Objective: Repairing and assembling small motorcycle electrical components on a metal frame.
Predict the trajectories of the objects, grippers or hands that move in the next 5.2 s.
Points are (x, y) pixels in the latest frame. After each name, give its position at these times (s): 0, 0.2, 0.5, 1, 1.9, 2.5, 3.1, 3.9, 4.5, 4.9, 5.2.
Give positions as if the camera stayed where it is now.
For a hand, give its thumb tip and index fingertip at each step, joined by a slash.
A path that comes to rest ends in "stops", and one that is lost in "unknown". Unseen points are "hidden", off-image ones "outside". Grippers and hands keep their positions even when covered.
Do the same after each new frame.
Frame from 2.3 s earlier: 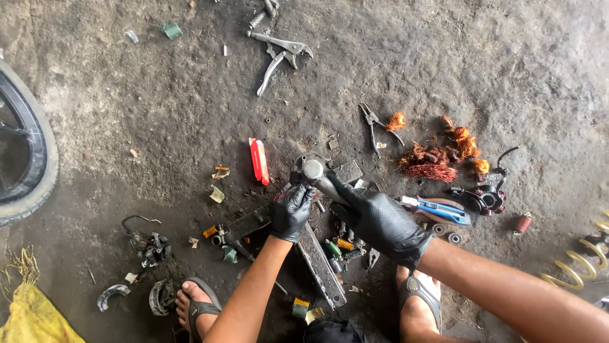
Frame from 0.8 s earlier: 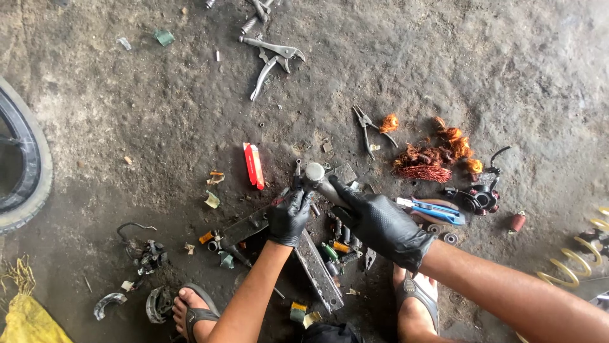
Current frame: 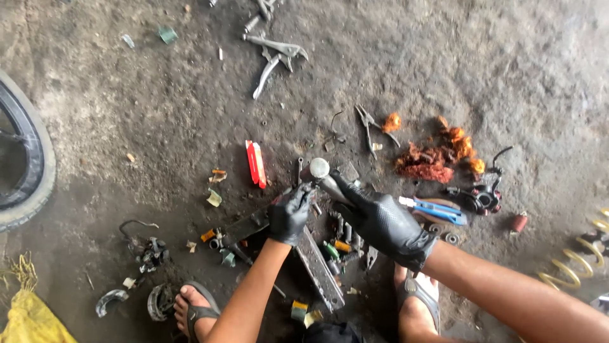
steel hammer: (333, 187) (337, 186) (341, 195) (341, 193) (322, 194) (323, 199) (337, 201) (328, 209) (326, 210) (340, 203) (331, 208)
small metal punch rod: (310, 188) (303, 188) (302, 189) (302, 190) hidden hidden (299, 196) hidden hidden (299, 195) (297, 198)
right hand: (339, 214)/(332, 173) (342, 211)/(335, 173) (346, 217)/(344, 185) (342, 216)/(348, 203) (335, 219)/(323, 181) (336, 223)/(324, 186) (343, 223)/(336, 189) (335, 237)/(321, 196) (337, 233)/(323, 192) (346, 226)/(337, 189) (341, 235)/(328, 195)

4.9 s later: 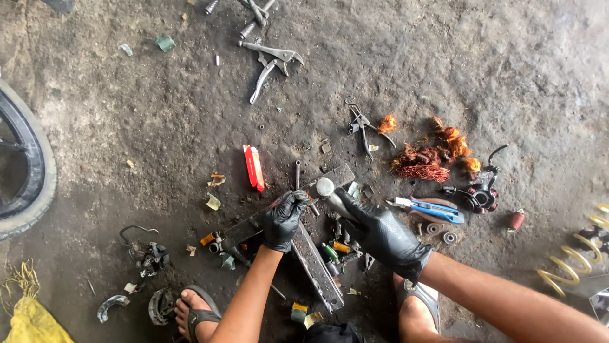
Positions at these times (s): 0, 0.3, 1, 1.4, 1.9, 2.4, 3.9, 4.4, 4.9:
steel hammer: (339, 203) (331, 208) (326, 217) (344, 213) (350, 219) (381, 255) (405, 298) stops
small metal punch rod: (301, 197) (298, 200) (297, 198) (297, 196) (296, 196) hidden hidden (334, 210) (339, 225)
small copper wire coil: (309, 199) (309, 199) (309, 199) (309, 199) (309, 199) (311, 198) (323, 201) (335, 224) (329, 248)
left hand: (302, 198)/(300, 193) (302, 203)/(300, 195) (302, 209)/(302, 202) (300, 201)/(299, 195) (300, 200)/(298, 194) (316, 216)/(305, 192) (320, 205)/(320, 197) (335, 223)/(330, 218) (313, 242)/(313, 239)
right hand: (346, 227)/(337, 191) (342, 236)/(329, 196) (334, 241)/(313, 206) (354, 237)/(341, 201) (360, 240)/(349, 205) (393, 259)/(389, 254) (327, 209)/(326, 195) (334, 227)/(329, 207) (356, 231)/(336, 229)

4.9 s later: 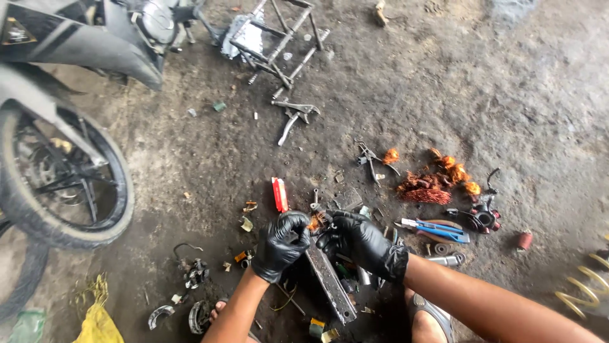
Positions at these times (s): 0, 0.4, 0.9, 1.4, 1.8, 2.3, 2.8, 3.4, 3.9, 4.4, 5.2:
small copper wire coil: (314, 224) (297, 221) (306, 219) (329, 216) (336, 225) hidden hidden hidden (353, 227) (353, 225) hidden
left hand: (305, 226)/(304, 221) (291, 228)/(289, 222) (300, 228)/(296, 221) (324, 218)/(321, 210) (329, 223)/(329, 219) (334, 229)/(340, 216) (337, 227)/(340, 221) (339, 223)/(342, 216) (349, 232)/(348, 222) (348, 230)/(346, 218) (340, 222)/(337, 205)
right hand: (339, 222)/(326, 224) (339, 228)/(326, 225) (333, 240)/(330, 218) (337, 217)/(330, 207) (347, 225)/(338, 217) (352, 224)/(344, 217) (350, 228)/(344, 221) (352, 229)/(349, 224) (361, 232)/(354, 231) (357, 223)/(351, 228) (417, 199)/(415, 195)

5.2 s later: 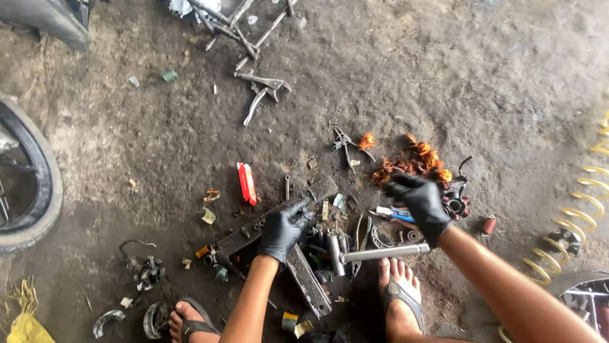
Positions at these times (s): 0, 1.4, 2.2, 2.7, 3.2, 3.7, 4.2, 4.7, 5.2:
steel hammer: (371, 254) (342, 257) (363, 225) (336, 188) stops
small metal punch rod: hidden hidden hidden (308, 225) (301, 218) (305, 218) (326, 222) (320, 233) (314, 245)
green and yellow wrapped coil: hidden hidden hidden (314, 259) (314, 259) (314, 259) (314, 259) (304, 239) (297, 222)
left hand: (310, 214)/(306, 196) (254, 242)/(260, 235) (317, 241)/(317, 232) (301, 230)/(311, 224) (293, 217)/(305, 219) (294, 223)/(293, 208) (294, 231)/(296, 212) (314, 256)/(316, 257) (304, 222)/(301, 216)
right hand: (389, 184)/(386, 179) (369, 260)/(367, 251) (379, 243)/(385, 238) (331, 234)/(320, 217) (316, 226)/(310, 213) (317, 224)/(313, 220) (330, 225)/(329, 222) (349, 251)/(345, 247) (356, 235)/(349, 231)

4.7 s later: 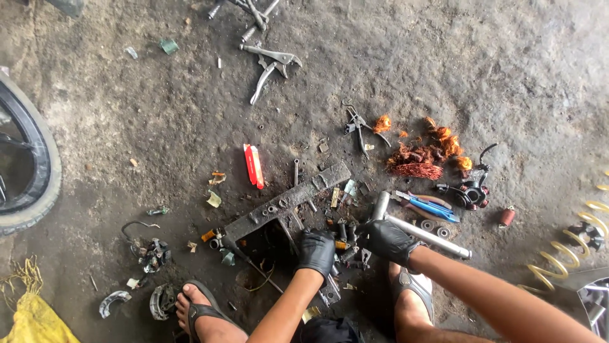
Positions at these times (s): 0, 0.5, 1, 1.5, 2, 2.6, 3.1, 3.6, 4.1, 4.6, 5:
steel hammer: (411, 229) (411, 229) (411, 229) (411, 229) (411, 229) (411, 229) (411, 229) (411, 229) (411, 229) (411, 229) (396, 234)
small metal punch rod: (333, 223) (326, 234) (326, 234) (326, 234) (326, 234) (326, 234) (326, 234) (326, 234) (326, 234) (326, 234) (319, 223)
green and yellow wrapped coil: (316, 227) (308, 208) (303, 193) (303, 190) (299, 192) (299, 195) (298, 193) (294, 201) (295, 200) stops
left hand: (323, 241)/(325, 241) (316, 209)/(313, 201) (302, 202)/(299, 179) (296, 202)/(297, 183) (297, 196)/(294, 185) (299, 201)/(295, 186) (299, 202)/(293, 188) (288, 212)/(284, 196) (291, 213)/(285, 191) (319, 229)/(320, 225) (329, 229)/(330, 229)
right hand: (361, 241)/(357, 236) (371, 226)/(363, 220) (370, 221)/(363, 217) (370, 221)/(362, 216) (326, 196)/(315, 182) (307, 196)/(302, 186) (309, 196)/(299, 181) (302, 198)/(298, 190) (307, 204)/(295, 183) (376, 210)/(369, 194) (412, 232)/(409, 222)

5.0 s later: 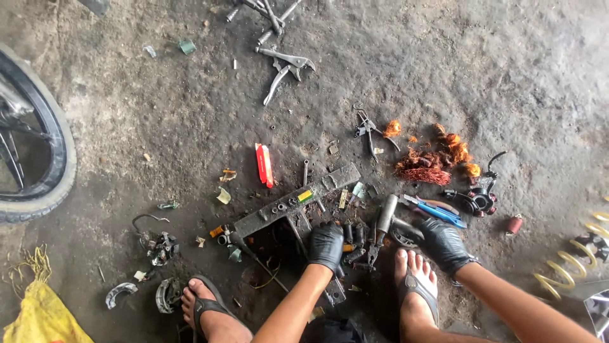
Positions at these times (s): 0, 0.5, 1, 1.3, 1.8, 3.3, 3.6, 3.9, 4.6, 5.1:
steel hammer: (402, 226) (400, 223) (350, 191) (347, 195) (356, 194) (335, 166) (327, 167) (325, 162) (326, 169) (333, 169)
small metal punch rod: (325, 222) (316, 207) (301, 188) (300, 186) (305, 194) hidden hidden hidden hidden (298, 189)
left hand: (334, 230)/(335, 230) (321, 213)/(318, 208) (300, 193)/(304, 183) (298, 189)/(302, 183) (307, 202)/(309, 194) (305, 194)/(304, 184) (305, 196)/(307, 191) (306, 195)/(306, 188) (306, 198)/(305, 190) (296, 195)/(302, 190)
right hand: (416, 235)/(413, 225) (404, 238)/(409, 227) (368, 239)/(366, 219) (367, 243)/(366, 233) (365, 240)/(367, 231) (339, 216)/(342, 214) (329, 216)/(330, 205) (330, 213)/(331, 199) (331, 218)/(332, 208) (333, 216)/(340, 211)

